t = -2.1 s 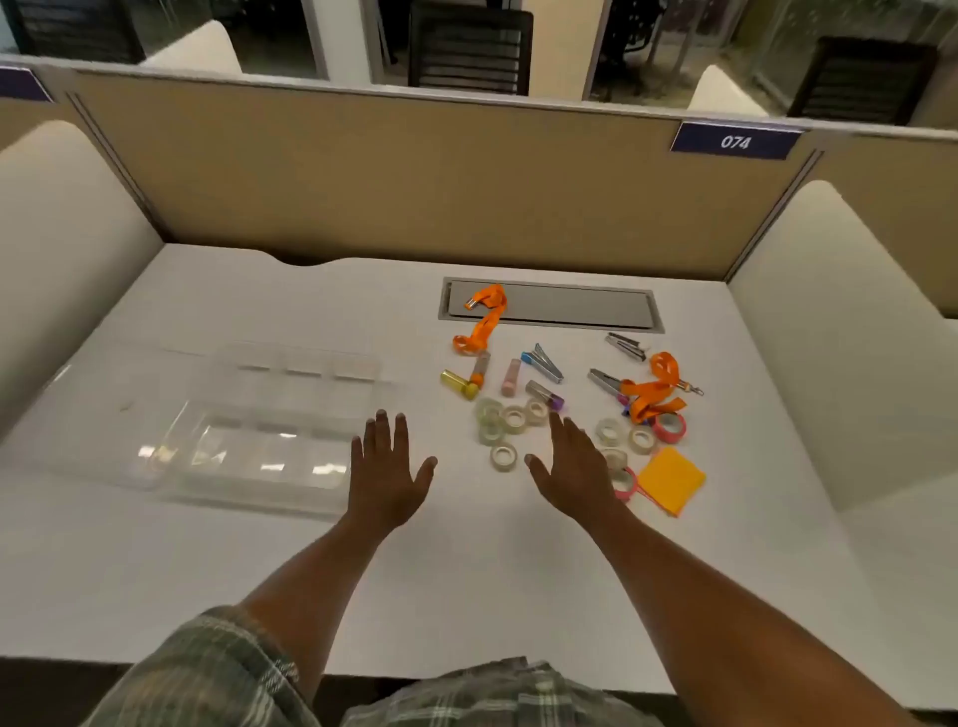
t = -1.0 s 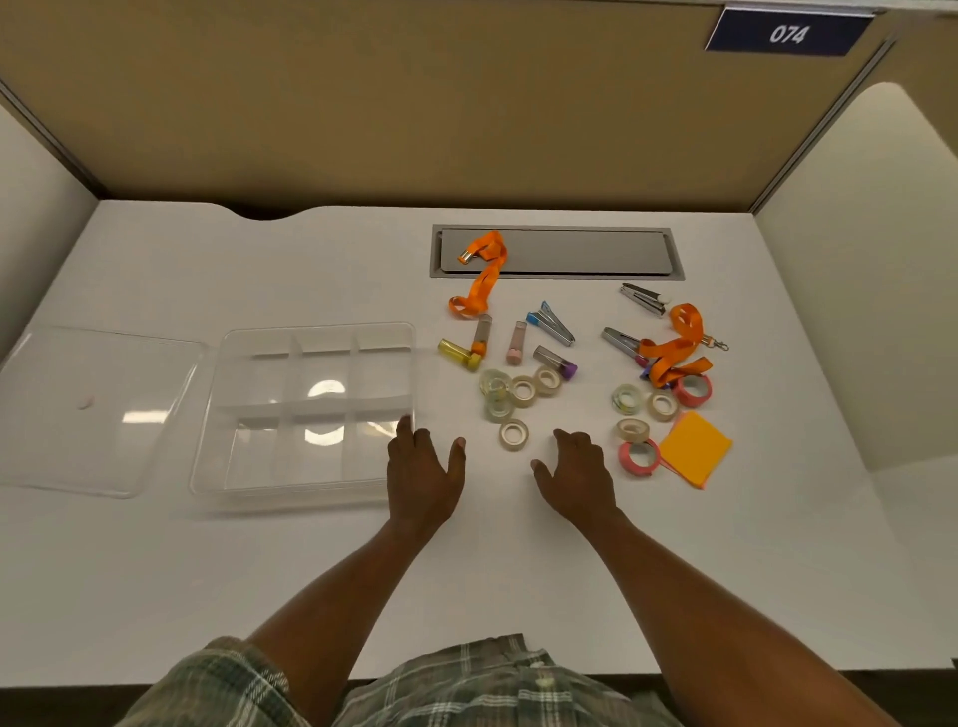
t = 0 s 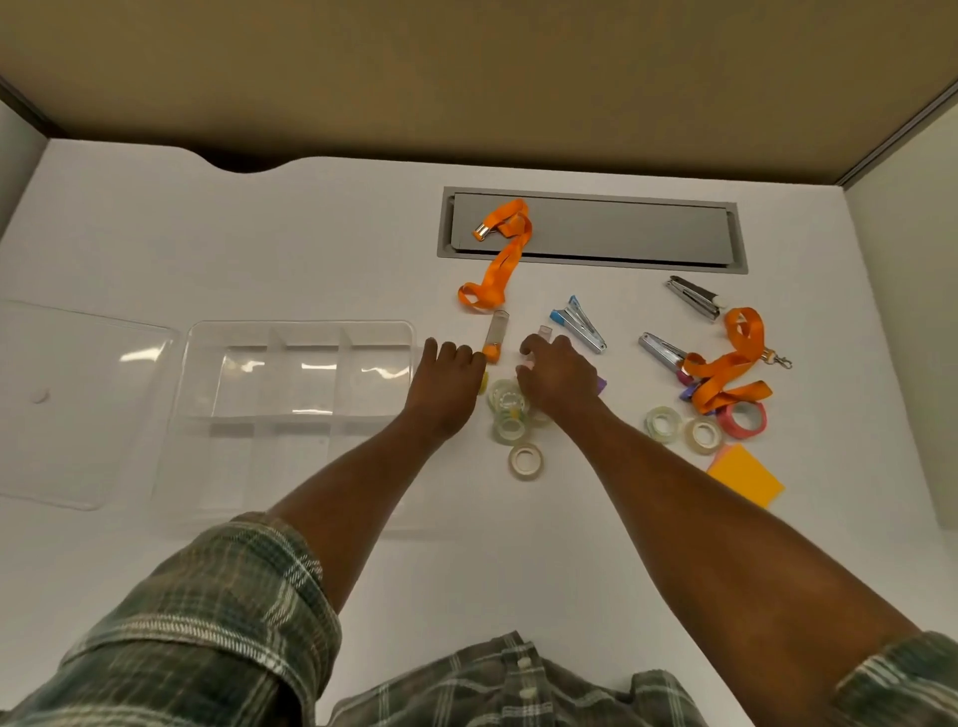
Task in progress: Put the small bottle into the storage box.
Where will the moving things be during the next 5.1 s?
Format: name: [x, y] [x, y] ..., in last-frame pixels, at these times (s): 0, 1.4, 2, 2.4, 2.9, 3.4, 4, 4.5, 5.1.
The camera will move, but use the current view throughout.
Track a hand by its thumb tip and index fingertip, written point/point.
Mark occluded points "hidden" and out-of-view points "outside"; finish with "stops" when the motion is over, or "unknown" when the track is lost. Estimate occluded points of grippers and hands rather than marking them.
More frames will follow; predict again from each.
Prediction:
small yellow bottle: [479, 381] [368, 362] [366, 377] [365, 386] stops
small pink-capped bottle: [540, 342] [388, 358] [390, 375] [391, 386] stops
small orange-capped bottle: [495, 336] [495, 336] [495, 336] [495, 336] [497, 339] [488, 384] [378, 348] [357, 365] [364, 372]
small purple-capped bottle: [597, 384] [597, 384] [597, 384] [597, 384] [583, 376] [587, 369] [539, 354] [404, 361] [398, 389]
left hand: [463, 372]/[468, 360] [366, 379]/[363, 352] [435, 367]/[422, 331] [522, 377]/[505, 350] [530, 369]/[513, 350] [499, 398]/[499, 378] [374, 355]/[366, 328] [363, 371]/[345, 362] [397, 384]/[381, 366]
right hand: [520, 363]/[527, 347] [371, 360]/[387, 347] [454, 378]/[473, 355] [575, 437]/[597, 410] [597, 408]/[596, 376] [610, 402]/[601, 392] [541, 352]/[542, 334] [393, 369]/[405, 359] [432, 402]/[444, 388]

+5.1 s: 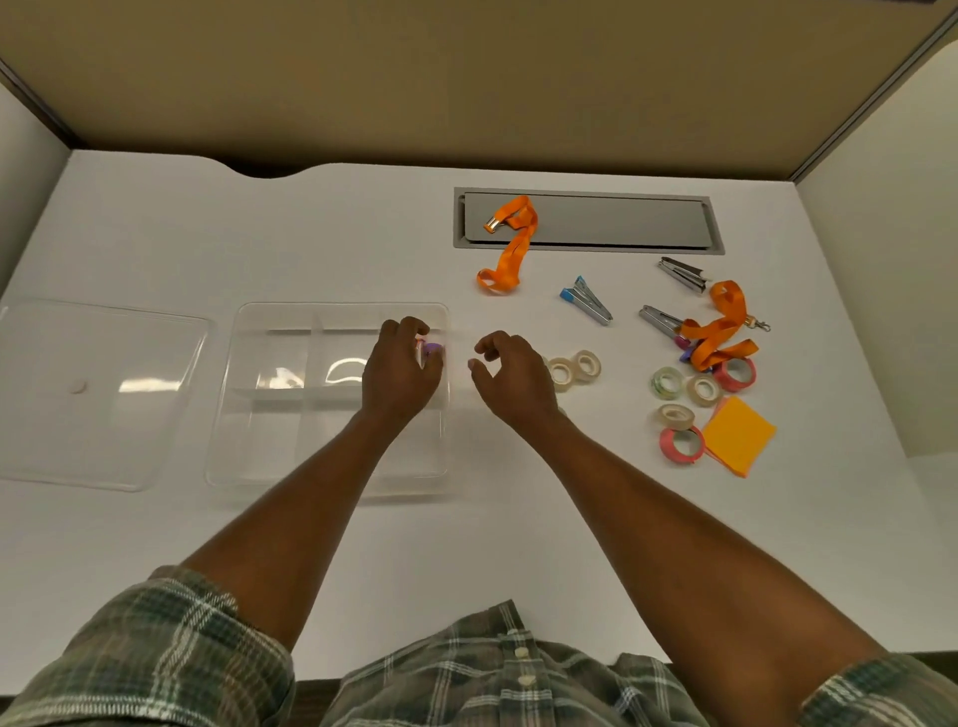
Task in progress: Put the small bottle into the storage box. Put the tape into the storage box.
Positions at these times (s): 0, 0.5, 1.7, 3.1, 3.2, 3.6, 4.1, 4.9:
pink tape roll: [681, 444] hidden [638, 416] [437, 411] [420, 419] [419, 443] stops
pink tape roll: [735, 373] [735, 373] [735, 373] [479, 396] [451, 399] [419, 412] [424, 411] [431, 409]
clear tape roll: [552, 420] [552, 420] [552, 420] [552, 420] [552, 420] [552, 420] [559, 434] [571, 459]
left hand: [440, 348]/[424, 333] [560, 396]/[550, 380] [666, 416]/[667, 424] [454, 412]/[433, 393] [439, 425]/[414, 398] [438, 453]/[396, 398] [463, 446]/[435, 410] [595, 470]/[581, 418]
right hand: [472, 362]/[481, 351] [646, 437]/[665, 418] [702, 415]/[714, 390] [479, 401]/[489, 385] [446, 403]/[459, 391] [411, 413]/[424, 393] [510, 432]/[515, 409] [589, 458]/[580, 464]

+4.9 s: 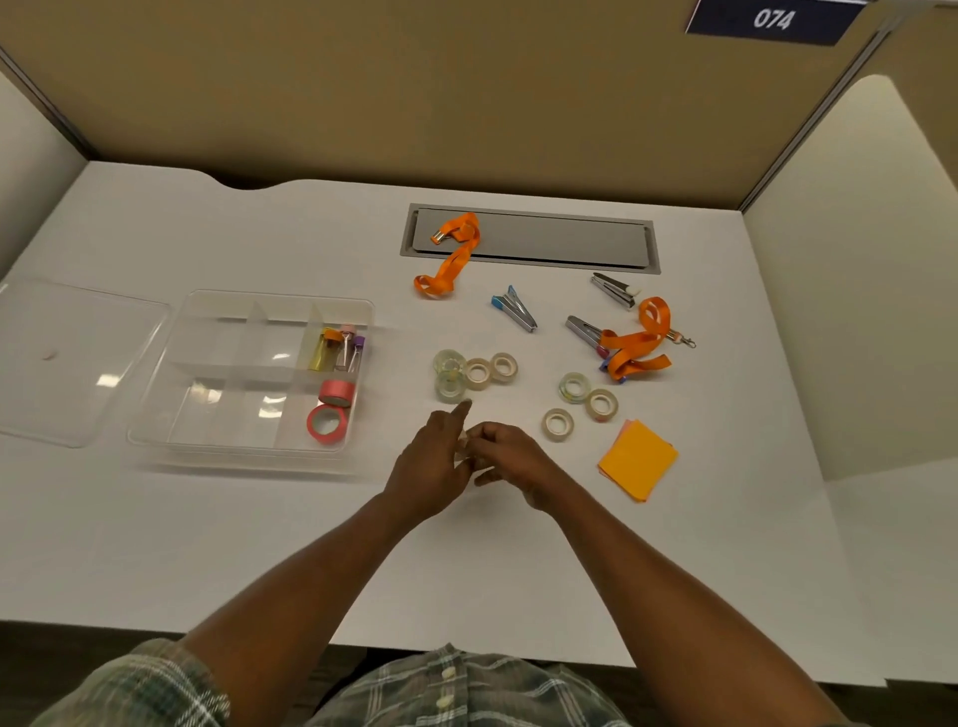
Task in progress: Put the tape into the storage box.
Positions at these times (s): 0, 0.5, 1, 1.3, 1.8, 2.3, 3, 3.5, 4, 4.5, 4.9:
clear tape roll: [464, 448] [479, 438] [411, 414] [295, 391] [251, 415] [250, 422] [249, 432] stops
clear tape roll: [557, 424] [553, 425] [491, 416] [364, 393] [270, 394] [263, 401] [254, 411] stops
clear tape roll: [600, 403] [600, 403] [600, 403] [600, 403] [600, 403] [600, 403] [601, 402] [601, 402] [610, 413] [576, 414] [475, 409]
greenish clear tape roll: [575, 387] [575, 387] [575, 387] [575, 387] [575, 387] [575, 387] [575, 387] [575, 387] [574, 382] [535, 415] [422, 408]
left hand: [476, 456]/[472, 408] [504, 449]/[479, 429] [419, 402]/[407, 381] [280, 383]/[297, 375] [246, 428]/[230, 384] [287, 410]/[269, 369] [471, 417]/[465, 385] [509, 423]/[499, 396] [590, 430]/[577, 407] [543, 444]/[538, 429] [431, 409]/[424, 398]
right hand: [465, 442]/[463, 450] [554, 440]/[558, 405] [487, 404]/[482, 400] [365, 380]/[352, 382] [252, 374]/[250, 380] [293, 359]/[292, 366] [564, 398]/[582, 380] [587, 410]/[607, 382] [596, 416]/[621, 389] [563, 411]/[583, 390] [474, 395]/[474, 387]

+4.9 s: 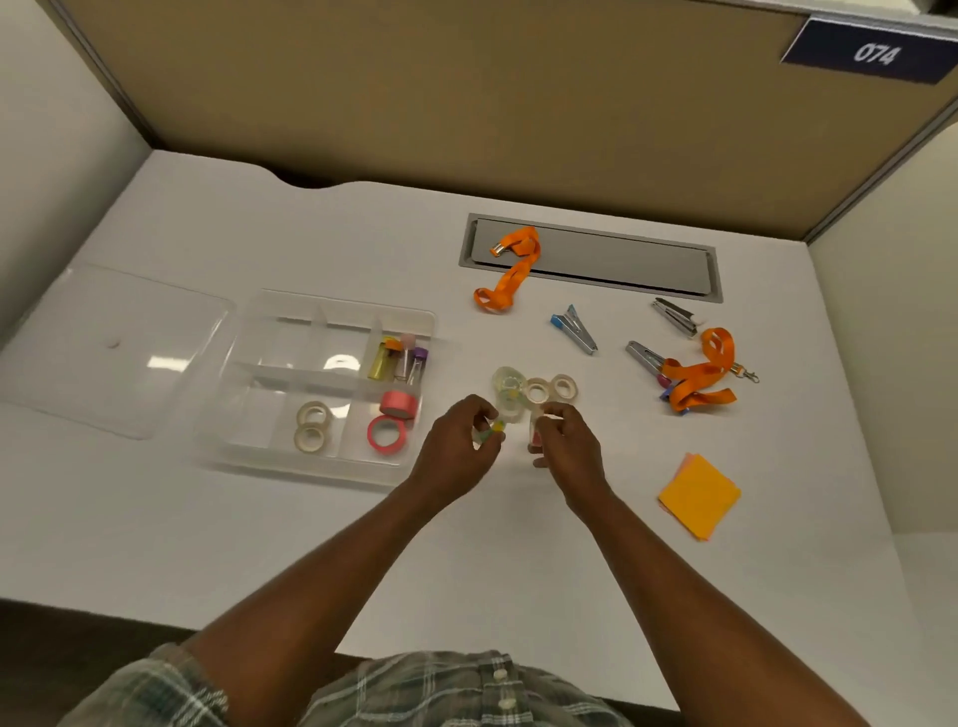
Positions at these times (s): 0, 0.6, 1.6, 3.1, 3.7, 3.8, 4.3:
clear tape roll: [537, 432] [345, 401] [335, 396] stops
greenish clear tape roll: [486, 429] [312, 423] [306, 435] [306, 435] [306, 435] hidden hidden
clear tape roll: [537, 393] [537, 393] [537, 393] [547, 437] [426, 395] [374, 410] [323, 409]
greenish clear tape roll: [509, 388] [509, 388] hidden [506, 458] [388, 403] [343, 402] [303, 427]
left hand: [501, 432]/[494, 420] [316, 433]/[303, 418] [415, 410]/[408, 393] [518, 465]/[502, 438] [394, 410]/[379, 379] [356, 410]/[338, 375] [314, 436]/[289, 389]
right hand: [542, 421]/[540, 411] [322, 416]/[331, 382] [455, 413]/[466, 388] [535, 439]/[555, 423] [405, 397]/[427, 385] [364, 404]/[388, 381] [307, 420]/[312, 378]

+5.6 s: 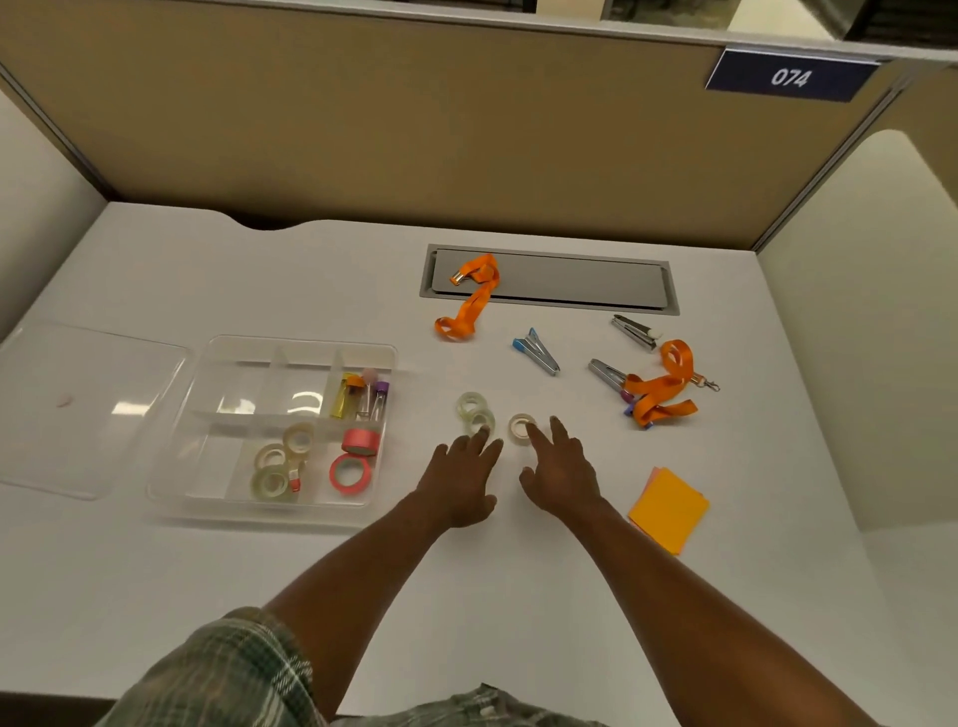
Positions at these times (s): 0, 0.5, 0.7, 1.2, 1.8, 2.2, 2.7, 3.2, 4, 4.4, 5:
clear tape roll: [521, 429] [528, 449] [533, 473] [523, 487] [457, 452] [304, 443] hidden hidden [300, 439] stops
greenish clear tape roll: [479, 424] [481, 424] [480, 424] [470, 486] [431, 492] [276, 454] [270, 460] stops
greenish clear tape roll: [472, 406] [472, 406] [472, 406] [477, 466] [461, 477] [449, 486] [449, 486] hidden hidden [457, 472] [297, 450]
left hand: [495, 496]/[497, 438] [506, 493]/[501, 433] [501, 488]/[494, 431] [452, 544]/[468, 508] [431, 514]/[427, 475] [275, 481]/[259, 446] [258, 479]/[260, 438] [336, 465]/[338, 428] [467, 525]/[479, 488] [462, 493]/[458, 454] [298, 483]/[290, 448]
right hand: [524, 468]/[533, 425] [530, 483]/[537, 450] [530, 495]/[542, 469] [519, 504]/[522, 471] [442, 453]/[458, 434] [284, 456]/[292, 421] [264, 468]/[273, 426] [397, 465]/[420, 435] [492, 535]/[526, 476] [474, 523]/[512, 467] [444, 501]/[487, 458]

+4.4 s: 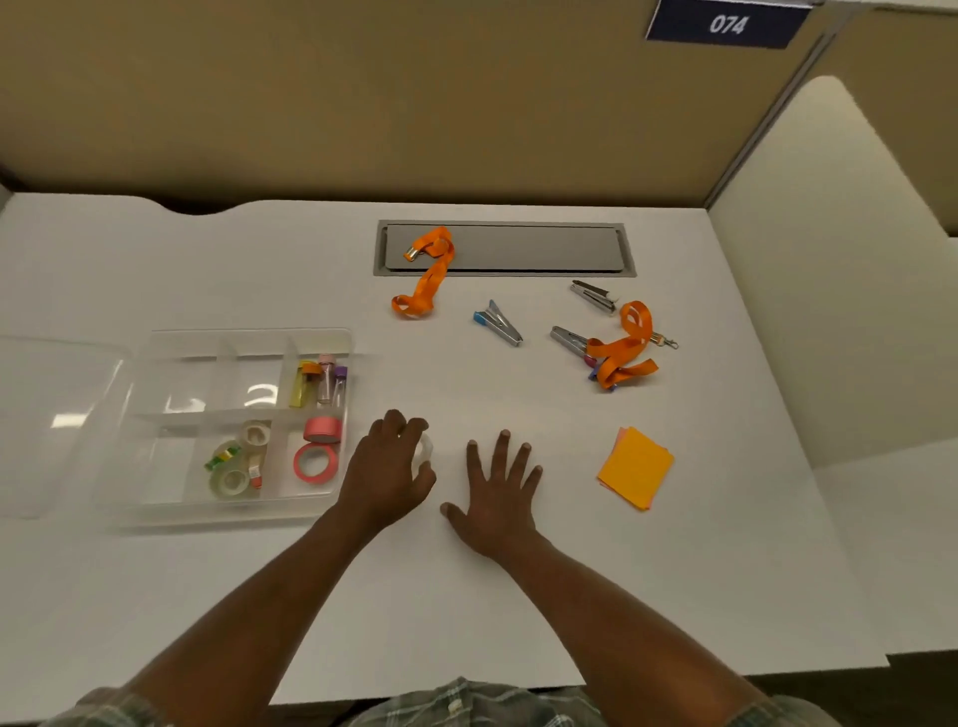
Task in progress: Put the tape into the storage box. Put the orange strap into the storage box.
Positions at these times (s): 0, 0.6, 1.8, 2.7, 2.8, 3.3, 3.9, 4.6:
greenish clear tape roll: [421, 451] [251, 445] [242, 451] stops
orange lanyard strap with hook: [624, 348] [624, 348] [624, 348] [547, 380] [538, 381] [467, 364] [402, 400] [377, 389]
orange lanyard strap with clip: [428, 274] [428, 274] [428, 274] [428, 274] [428, 274] [428, 274] [428, 274] [413, 300]
left hand: [428, 472]/[422, 433] [255, 479]/[244, 443] [467, 496]/[464, 458] unknown
right hand: [445, 500]/[479, 441] [413, 482]/[453, 434] [577, 400]/[594, 368] [482, 402]/[481, 400] [470, 401]/[470, 401] [522, 316]/[515, 338] [439, 346]/[440, 331] [404, 310]/[412, 304]

